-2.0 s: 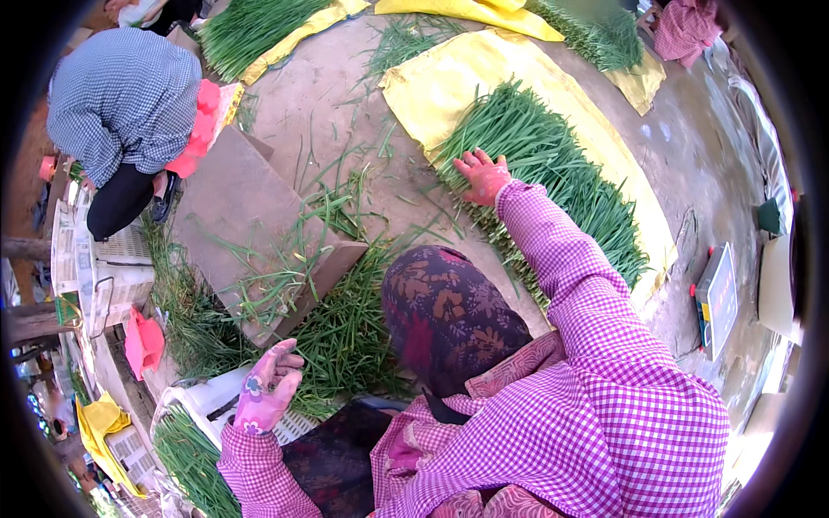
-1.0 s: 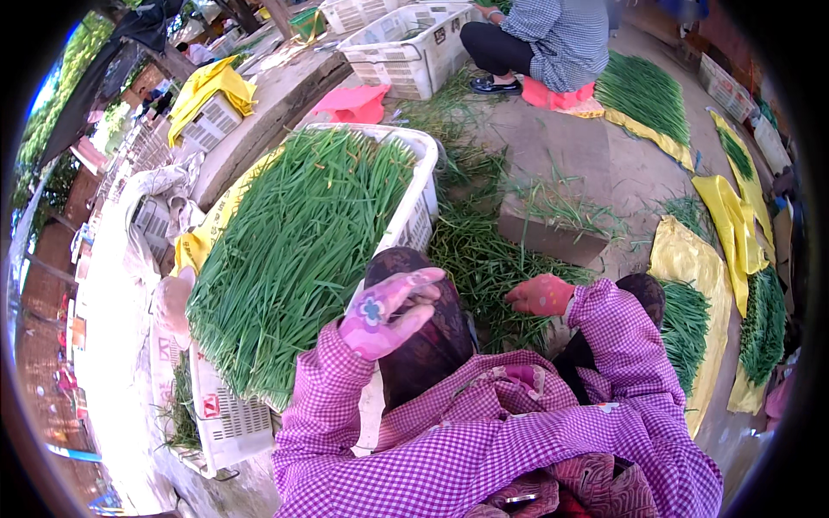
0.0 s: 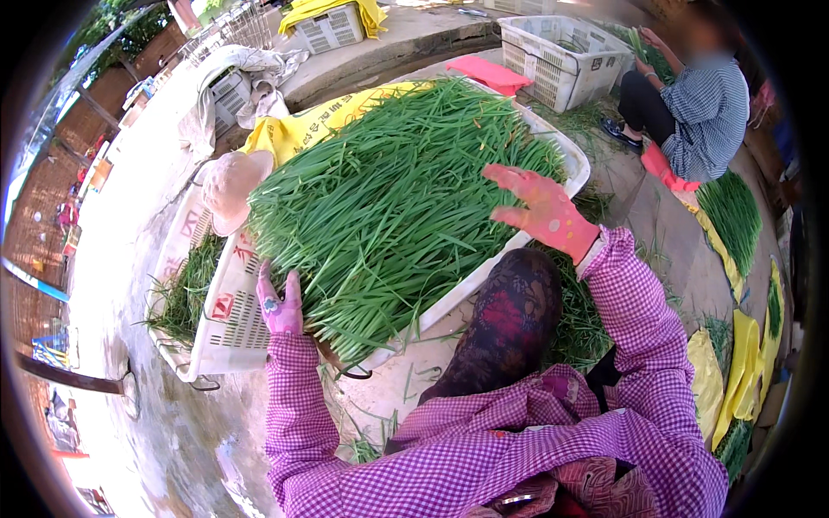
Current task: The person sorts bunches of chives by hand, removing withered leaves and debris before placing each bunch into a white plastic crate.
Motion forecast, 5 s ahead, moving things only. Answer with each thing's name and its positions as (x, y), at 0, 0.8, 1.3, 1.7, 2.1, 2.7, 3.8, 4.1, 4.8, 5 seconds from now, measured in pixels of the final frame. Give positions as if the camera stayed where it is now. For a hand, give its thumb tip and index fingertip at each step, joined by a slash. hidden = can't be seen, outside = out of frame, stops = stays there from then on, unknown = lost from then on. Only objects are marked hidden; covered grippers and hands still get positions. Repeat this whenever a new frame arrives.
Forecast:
bunch of green chives: hidden hidden hidden hidden hidden hidden (313, 204) (312, 235) (318, 205) (322, 195)
bunch of green chives: hidden hidden hidden hidden hidden hidden (353, 196) (347, 220) (353, 177) (353, 186)
left hand: (292, 274)/(265, 261) (294, 301)/(278, 280) (297, 177)/(274, 169) (282, 170)/(272, 181) (290, 177)/(285, 182) (292, 176)/(284, 186) (339, 248)/(326, 211) (258, 233)/(249, 212) (286, 264)/(239, 234) (364, 229)/(289, 194)
right hand: (497, 218)/(488, 169) (363, 283)/(322, 247) (356, 283)/(320, 246) (355, 285)/(321, 244) (352, 282)/(318, 245) (357, 285)/(322, 245) (340, 283)/(316, 201) (354, 276)/(330, 200) (370, 207)/(384, 140) (368, 230)/(377, 155)

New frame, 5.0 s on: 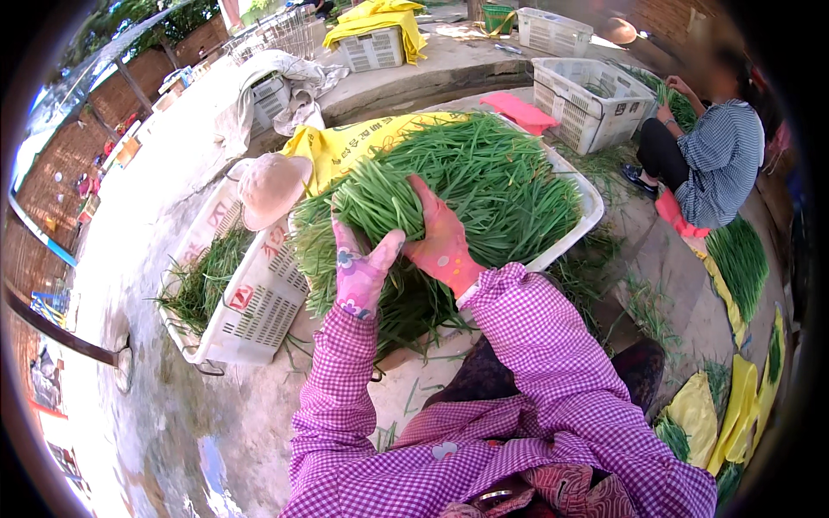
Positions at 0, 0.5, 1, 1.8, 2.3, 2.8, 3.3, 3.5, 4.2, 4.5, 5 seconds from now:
bunch of green chives: (367, 205) (358, 259) (385, 276) (395, 274) (412, 278) (412, 278) (417, 276) (423, 277) (431, 272) (485, 260) (668, 290)
bunch of green chives: (395, 201) (400, 252) (439, 277) (472, 272) (474, 292) (486, 280) (496, 282) (497, 283) (590, 251) (692, 259) (737, 324)
left hand: (402, 238)/(337, 199) (386, 283)/(365, 253) (414, 296)/(367, 247) (425, 279)/(396, 247) (430, 283)/(421, 261) (438, 280)/(426, 245) (435, 280)/(433, 254) (445, 283)/(441, 256) (359, 256)/(364, 215) (322, 225)/(367, 191) (661, 234)/(662, 222)
right hand: (402, 242)/(419, 177) (408, 304)/(410, 241) (418, 315)/(414, 238) (445, 294)/(453, 249) (433, 321)/(443, 242) (451, 295)/(452, 252) (465, 300)/(457, 259) (455, 300)/(458, 262) (633, 225)/(623, 212) (747, 272)/(741, 254) (760, 297)/(769, 295)

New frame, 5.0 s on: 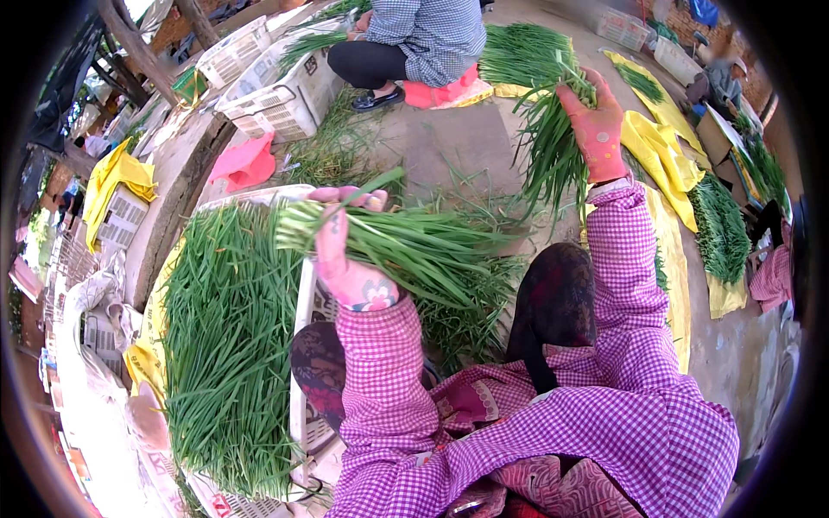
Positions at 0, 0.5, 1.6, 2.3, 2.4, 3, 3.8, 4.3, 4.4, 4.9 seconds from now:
bunch of green chives: (402, 243) (476, 251) (429, 247) (520, 196) (542, 194) (543, 145) (550, 163) (551, 166) (563, 162) (419, 215)
bunch of green chives: (557, 140) (484, 113) (476, 130) stops
left hand: (325, 214)/(323, 193) (457, 221)/(463, 221) (400, 213)/(396, 207) (522, 248)/(509, 193) (499, 238)/(483, 183) (505, 201)/(482, 147) (513, 197)/(504, 160) (517, 221)/(525, 241) (508, 212)/(527, 229) (404, 177)/(443, 170)
right hand: (559, 84)/(570, 70) (447, 128)/(442, 107) (478, 209)/(464, 218) (542, 178)/(514, 171) (552, 176)/(534, 165) (488, 172)/(491, 157) (552, 151)/(555, 138) (555, 155)/(559, 144) (555, 155)/(560, 139) (425, 288)/(406, 265)

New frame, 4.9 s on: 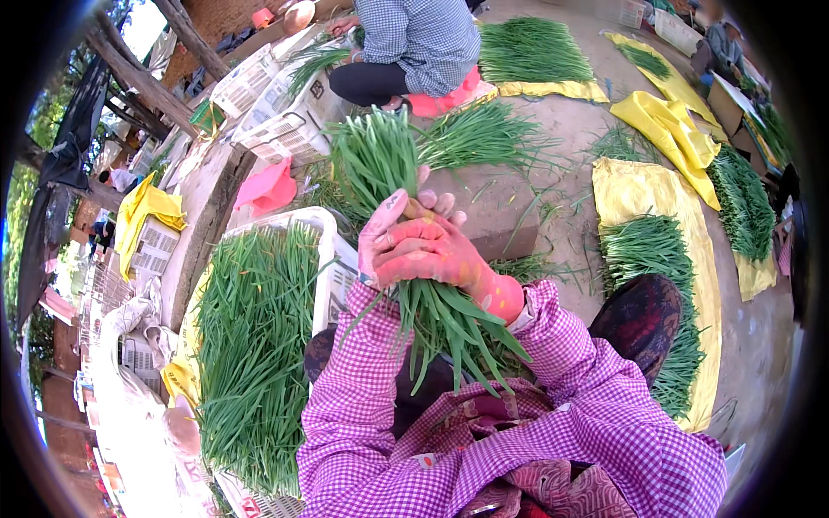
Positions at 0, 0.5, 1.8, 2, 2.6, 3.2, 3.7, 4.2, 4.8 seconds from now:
bunch of green chives: (402, 227) (392, 204) (412, 202) (414, 202) (405, 198) (426, 197) (416, 198) (423, 196) (402, 198)
left hand: (387, 192)/(426, 180) (412, 241)/(417, 242) (386, 209)/(417, 244) (390, 207)/(418, 248) (400, 223)/(394, 222) (420, 235)/(417, 228) (410, 230)/(403, 219) (412, 228)/(404, 219) (376, 205)/(403, 229)
right hand: (408, 294)/(386, 274) (460, 195)/(450, 172) (493, 152)/(487, 138) (466, 180)/(464, 162) (540, 128)/(522, 119) (473, 171)/(474, 173) (491, 160)/(482, 158) (489, 159)/(483, 161) (457, 198)/(446, 185)

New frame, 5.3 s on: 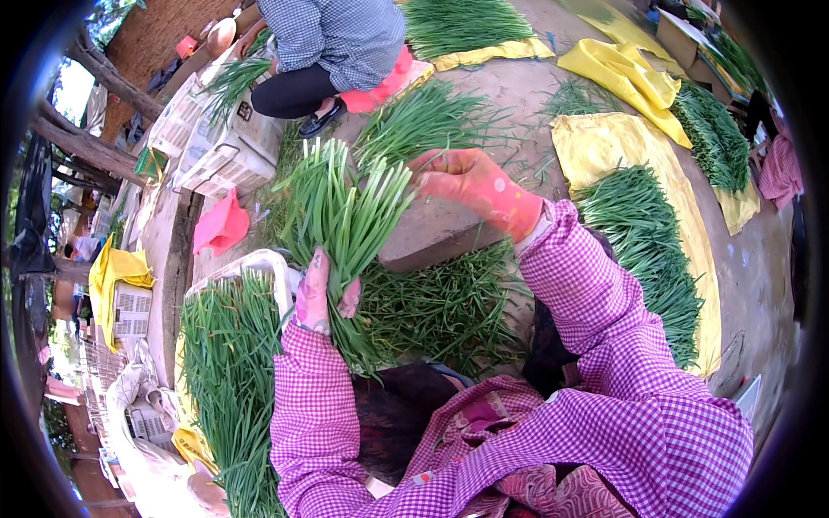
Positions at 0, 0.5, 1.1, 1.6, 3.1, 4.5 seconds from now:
bunch of green chives: (345, 231) (349, 227) (368, 225) (383, 225) (377, 220) (352, 214)
left hand: (315, 246)/(354, 263) (335, 247)/(345, 256) (361, 252)/(360, 258) (378, 265)/(375, 253) (358, 265)/(345, 219) (347, 241)/(349, 253)
right hand: (421, 174)/(410, 172) (481, 119)/(472, 130) (484, 114)/(459, 115) (426, 172)/(421, 167) (373, 232)/(360, 231) (503, 94)/(480, 101)

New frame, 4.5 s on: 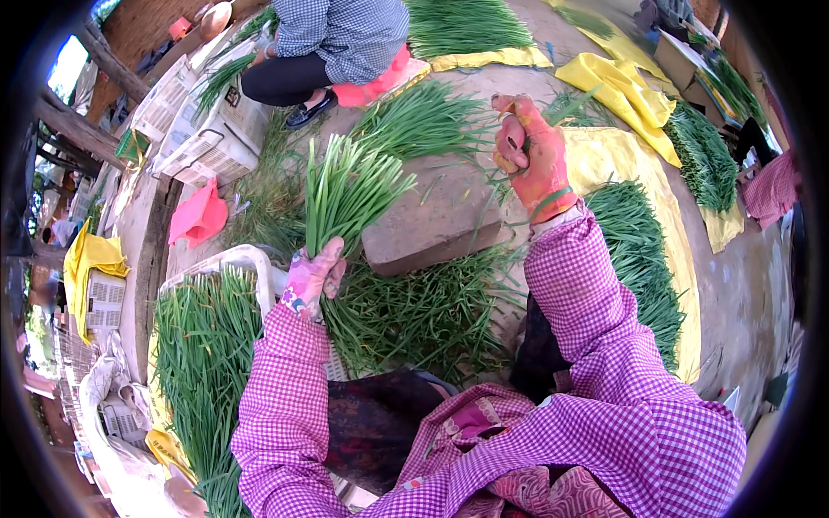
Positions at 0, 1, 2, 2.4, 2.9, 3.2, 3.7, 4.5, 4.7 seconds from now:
bunch of green chives: (342, 214) (376, 224) (341, 214) (352, 221) (356, 227) (362, 230) (350, 223) (326, 216) (313, 212)
left hand: (335, 242)/(337, 255) (364, 248)/(360, 255) (344, 245)/(339, 249) (353, 257)/(347, 257) (350, 267)/(346, 259) (352, 273)/(349, 260) (344, 263)/(337, 258) (318, 249)/(332, 256) (300, 239)/(322, 250)
right hand: (518, 101)/(493, 105) (411, 202)/(405, 176) (437, 162)/(438, 160) (415, 190)/(410, 172) (471, 127)/(450, 139) (437, 177)/(422, 180) (474, 127)/(451, 144) (450, 132)/(434, 154) (408, 183)/(408, 211)

